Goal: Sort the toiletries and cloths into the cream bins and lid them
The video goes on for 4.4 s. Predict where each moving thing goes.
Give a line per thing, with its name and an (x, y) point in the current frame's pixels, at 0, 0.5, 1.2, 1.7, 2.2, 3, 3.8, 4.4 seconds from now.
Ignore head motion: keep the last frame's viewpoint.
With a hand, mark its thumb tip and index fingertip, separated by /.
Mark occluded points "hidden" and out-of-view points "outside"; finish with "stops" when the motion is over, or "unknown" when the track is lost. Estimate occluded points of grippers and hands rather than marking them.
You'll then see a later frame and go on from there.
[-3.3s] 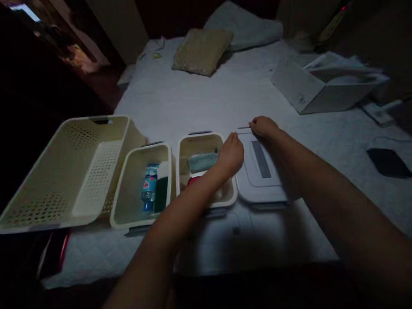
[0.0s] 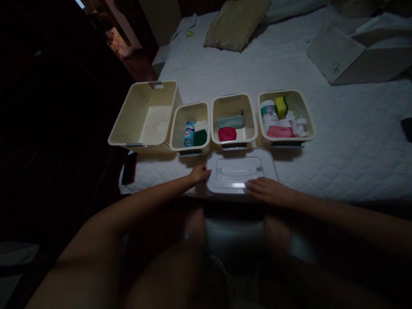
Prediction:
small cream bin: (191, 127) (191, 127) (191, 127) (190, 127) (191, 128) (183, 112) (166, 95) (166, 100)
clear bottle with blue label: (189, 134) (189, 134) (189, 134) (188, 132) (188, 135) (185, 121) hidden hidden
dark green scouring sponge: (200, 137) (200, 137) (200, 137) (200, 139) (200, 140) (199, 123) (171, 125) (153, 126)
translucent white glove: (201, 125) (201, 125) (201, 125) (201, 126) (202, 127) (200, 110) hidden hidden
left hand: (211, 171)/(211, 175) (207, 173)/(206, 172) (199, 158)/(198, 159) (199, 152)/(193, 151) (201, 153)/(195, 155) (193, 140)/(191, 142) (147, 115)/(164, 125) (147, 123)/(158, 128)
right hand: (256, 193)/(245, 193) (253, 192)/(242, 192) (227, 151)/(219, 146) (209, 119)/(210, 116) (202, 116)/(204, 111) unknown

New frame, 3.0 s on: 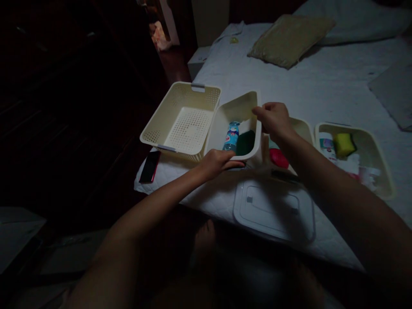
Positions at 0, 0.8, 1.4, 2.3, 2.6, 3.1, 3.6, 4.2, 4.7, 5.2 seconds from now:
small cream bin: (234, 129) (217, 105) (214, 109) (213, 110) (210, 109) (207, 108) (198, 100) (209, 104) (219, 105) (225, 114)
clear bottle with blue label: (231, 137) hidden hidden (181, 135) (182, 133) (183, 130) (184, 128) (188, 137) stops
dark green scouring sponge: (245, 142) (212, 136) (193, 133) (178, 146) stops
translucent white glove: (246, 127) hidden hidden (191, 115) (189, 122) hidden hidden hidden hidden hidden
left hand: (243, 166)/(234, 164) (201, 128)/(209, 137) (192, 132)/(198, 138) (196, 135)/(201, 139) (196, 138)/(201, 143) (187, 136)/(197, 144) (184, 133)/(192, 136) (196, 134)/(203, 139) (212, 149)/(216, 145) (216, 158)/(220, 154)

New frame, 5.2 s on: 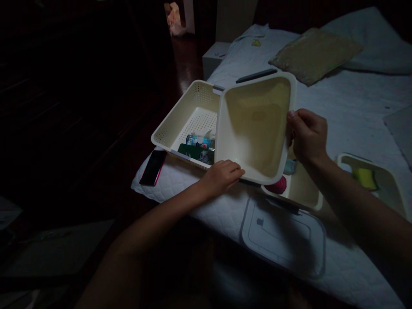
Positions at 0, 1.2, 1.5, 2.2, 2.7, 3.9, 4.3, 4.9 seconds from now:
small cream bin: (255, 129) (251, 147) (249, 151) (254, 157) (257, 159) stops
medium cream bin: (296, 180) (302, 173) (298, 173) (315, 177) (321, 178) (315, 173) stops
red rolled patterned cloth: (277, 185) (282, 183) (280, 182) (297, 187) hidden (301, 182) stops
teal folded cloth: (290, 167) (287, 166) (284, 166) (298, 168) (303, 168) (300, 164) stops
left hand: (239, 178)/(243, 173) (241, 184)/(241, 184) (240, 186)/(239, 187) (249, 188)/(249, 189) (262, 189)/(254, 185) (200, 133)/(199, 129) (198, 144)/(200, 140) (195, 144)/(197, 144)
right hand: (288, 112)/(291, 130) (273, 209)/(277, 197) (284, 201)/(279, 197) (306, 209)/(296, 204) (284, 181)/(284, 179) (260, 160)/(260, 160) stops

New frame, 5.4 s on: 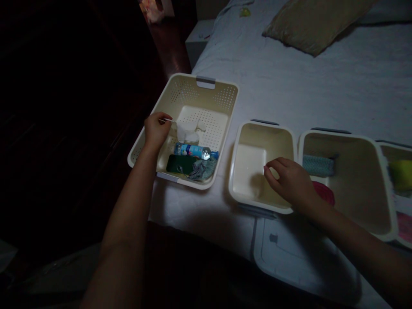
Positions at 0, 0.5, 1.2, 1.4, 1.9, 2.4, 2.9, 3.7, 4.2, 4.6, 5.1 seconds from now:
clear bottle with blue label: (195, 152) (195, 152) (199, 151) (195, 142) (192, 130) (196, 140) (190, 139) stops
translucent white glove: (185, 130) (191, 122) stops
small white paper label: hidden hidden hidden hidden (202, 152) (202, 152) (205, 142) (212, 119) (261, 174) (247, 171) (245, 172)
left hand: (169, 123)/(172, 120) (189, 153)/(188, 141) (188, 157)/(191, 151) (185, 148)/(187, 140) (185, 136)/(181, 128) (199, 140)/(201, 133) (200, 154)/(200, 151) (209, 120)/(213, 114) (256, 175)/(259, 171) (256, 173)/(251, 166) (356, 207)/(341, 184)
right hand: (265, 169)/(267, 169) (265, 169)/(266, 170) (265, 170)/(267, 171) (266, 170)/(267, 171) (265, 169)/(267, 171) (266, 169)/(268, 171) (267, 169)/(268, 171) (271, 168)/(269, 171) (355, 176)/(347, 182) (373, 192)/(358, 194) (389, 185)/(372, 174)

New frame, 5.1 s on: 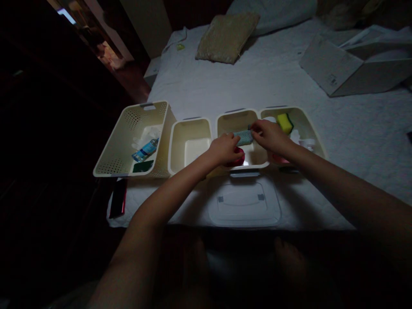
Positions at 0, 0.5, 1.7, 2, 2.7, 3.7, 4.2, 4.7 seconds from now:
red rolled patterned cloth: (239, 157) (241, 157) (162, 119) (125, 143) (129, 161) stops
teal folded cloth: (242, 137) (230, 139) (220, 115) (151, 143) stops
pink cloth: (280, 158) (280, 158) (280, 158) (280, 158) (280, 158) (291, 153) (269, 109) (144, 113)
small clear pump bottle: (308, 145) (308, 145) (308, 145) (308, 145) hidden (306, 148) (326, 137) (284, 104)
left hand: (242, 153)/(237, 143) (246, 164)/(240, 153) (159, 115)/(151, 113) (115, 135)/(114, 137) (205, 131)/(205, 124) (290, 156)/(285, 149) (268, 118)/(262, 113) (144, 124)/(137, 116)
right hand: (253, 133)/(249, 130) (240, 135)/(235, 132) (216, 114)/(218, 116) (147, 122)/(150, 114) (258, 126)/(254, 118) (300, 153)/(301, 143) (319, 132)/(325, 125) (281, 98)/(286, 92)

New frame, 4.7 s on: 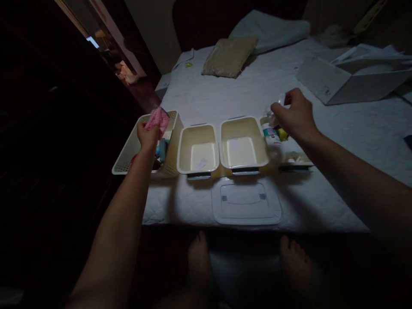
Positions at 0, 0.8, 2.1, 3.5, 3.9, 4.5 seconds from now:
pink cloth: (158, 120) (153, 145) stops
small clear pump bottle: (276, 111) (156, 163) hidden hidden hidden hidden
white bottle with teal label: (270, 134) (270, 134) hidden (181, 105) (141, 148) (143, 152)
yellow sponge: (283, 133) (283, 133) (281, 126) (214, 91) (187, 111) (159, 132)
white cloth: (292, 144) (292, 144) hidden (210, 127) (185, 138) (155, 152)
left hand: (159, 129)/(153, 122) (137, 145)/(129, 142) unknown
right hand: (274, 106)/(278, 101) (162, 140)/(165, 130) (282, 132)/(290, 123) (212, 95)/(214, 97) unknown

